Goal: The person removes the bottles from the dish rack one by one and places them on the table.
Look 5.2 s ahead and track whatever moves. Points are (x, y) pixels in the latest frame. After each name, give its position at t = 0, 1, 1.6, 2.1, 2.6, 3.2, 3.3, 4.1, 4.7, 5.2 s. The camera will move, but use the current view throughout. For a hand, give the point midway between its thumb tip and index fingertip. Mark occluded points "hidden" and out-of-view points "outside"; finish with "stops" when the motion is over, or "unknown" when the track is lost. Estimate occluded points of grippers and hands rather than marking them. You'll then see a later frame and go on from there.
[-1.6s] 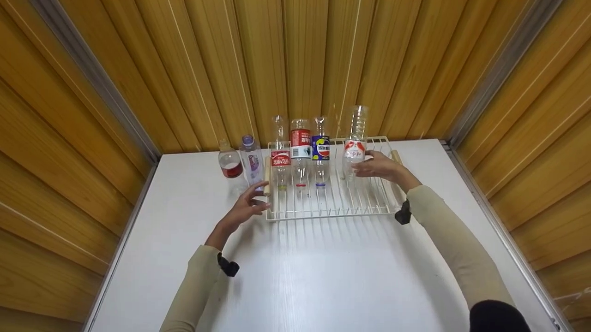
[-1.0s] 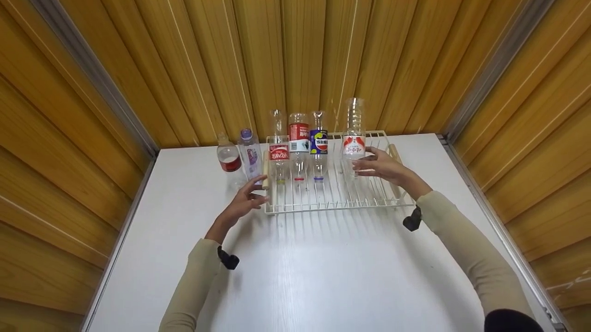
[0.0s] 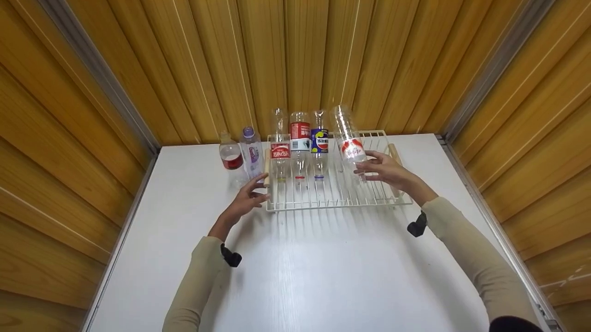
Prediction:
clear bottle with white and red label: (351, 147) (342, 146) (335, 155) (326, 171) (316, 177) (312, 181) (311, 182) (265, 165) (228, 164) (208, 173)
left hand: (273, 187) (273, 188) (273, 187) (274, 177) (292, 183) (296, 193) (295, 194) (259, 186) (231, 187) (219, 192)
right hand: (365, 161) (364, 158) (359, 161) (354, 171) (345, 175) (339, 176) (340, 175) (389, 164) (406, 162) (407, 169)

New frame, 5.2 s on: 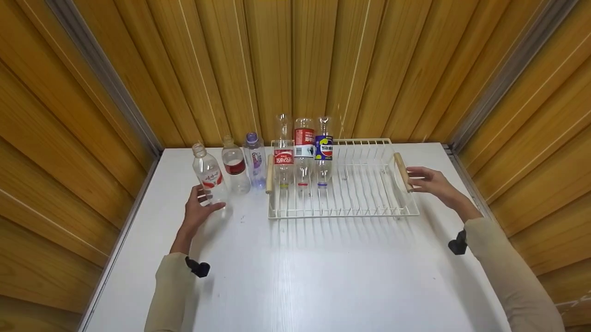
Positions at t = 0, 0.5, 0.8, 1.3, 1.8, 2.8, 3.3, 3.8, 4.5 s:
left hand: (220, 197) (218, 199) (219, 196) (221, 191) (220, 193) (247, 207) (273, 190) stops
right hand: (412, 179) (412, 180) (412, 179) (412, 180) (413, 180) (413, 180) (413, 181) (413, 180) (399, 162)

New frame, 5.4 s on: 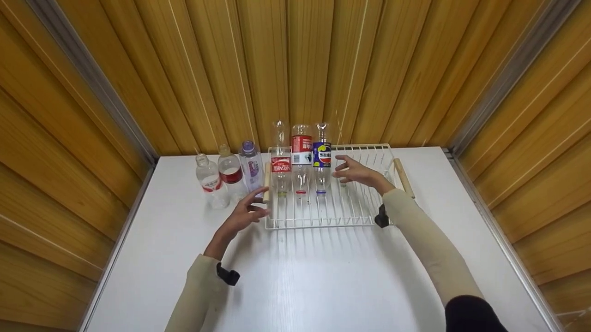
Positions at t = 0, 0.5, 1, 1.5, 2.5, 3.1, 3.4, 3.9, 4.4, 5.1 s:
Pepsi bottle with blue and yellow label: (321, 159) (321, 159) (322, 159) (326, 156) (341, 156) (323, 163) (321, 175) (322, 183) (317, 192) (319, 197)
left hand: (273, 202) (273, 202) (273, 202) (273, 202) (274, 202) (274, 202) (273, 202) (270, 199) (283, 199) (298, 207)
right hand: (340, 169) (332, 172) (330, 174) (332, 172) (351, 172) (353, 169) (352, 175) (354, 179) (350, 186) (350, 190)

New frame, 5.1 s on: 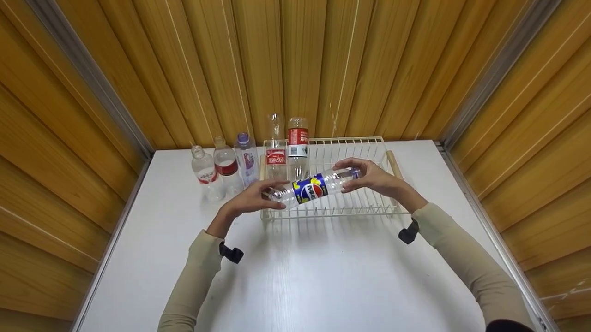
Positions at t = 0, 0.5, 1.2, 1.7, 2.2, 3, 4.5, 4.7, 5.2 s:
Pepsi bottle with blue and yellow label: (313, 187) (305, 185) (272, 181) (257, 177) (245, 178) (207, 185) (184, 185) (184, 183) (186, 180)
left hand: (293, 197) (285, 198) (259, 200) (252, 200) (248, 200) (220, 202) (194, 202) stops
right hand: (343, 180) (360, 168) (402, 156) (404, 164) (403, 173) stops

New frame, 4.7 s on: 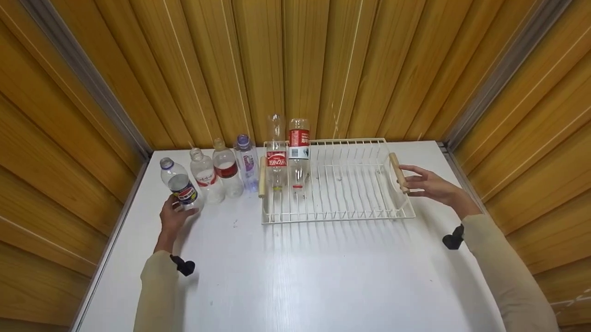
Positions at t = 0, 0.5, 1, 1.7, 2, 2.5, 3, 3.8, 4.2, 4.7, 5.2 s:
left hand: (193, 204) (195, 201) (186, 211) (200, 222) (225, 219) (255, 202) (269, 201) stops
right hand: (406, 179) (406, 179) (407, 180) (406, 179) (407, 180) (407, 180) (407, 180) (404, 162) (366, 161) (328, 165) (309, 164)

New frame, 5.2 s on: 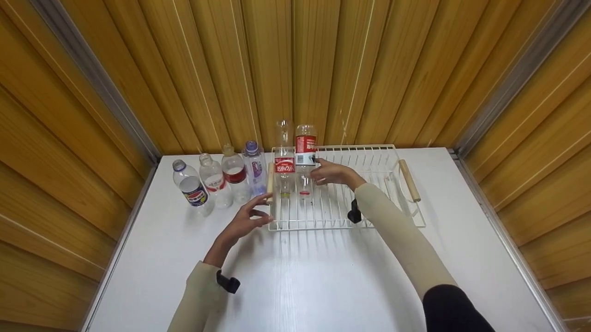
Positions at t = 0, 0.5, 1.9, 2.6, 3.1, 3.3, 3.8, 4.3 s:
Nongfu Spring bottle with red neck ring: (306, 160) (306, 160) (353, 152) (333, 174) (335, 188) (336, 191) (330, 200) (327, 200)
left hand: (278, 209) (278, 209) (277, 209) (278, 209) (277, 208) (276, 203) (302, 199) (311, 207)
right hand: (317, 170) (314, 172) (363, 169) (361, 175) (366, 182) (367, 185) (361, 193) (357, 195)

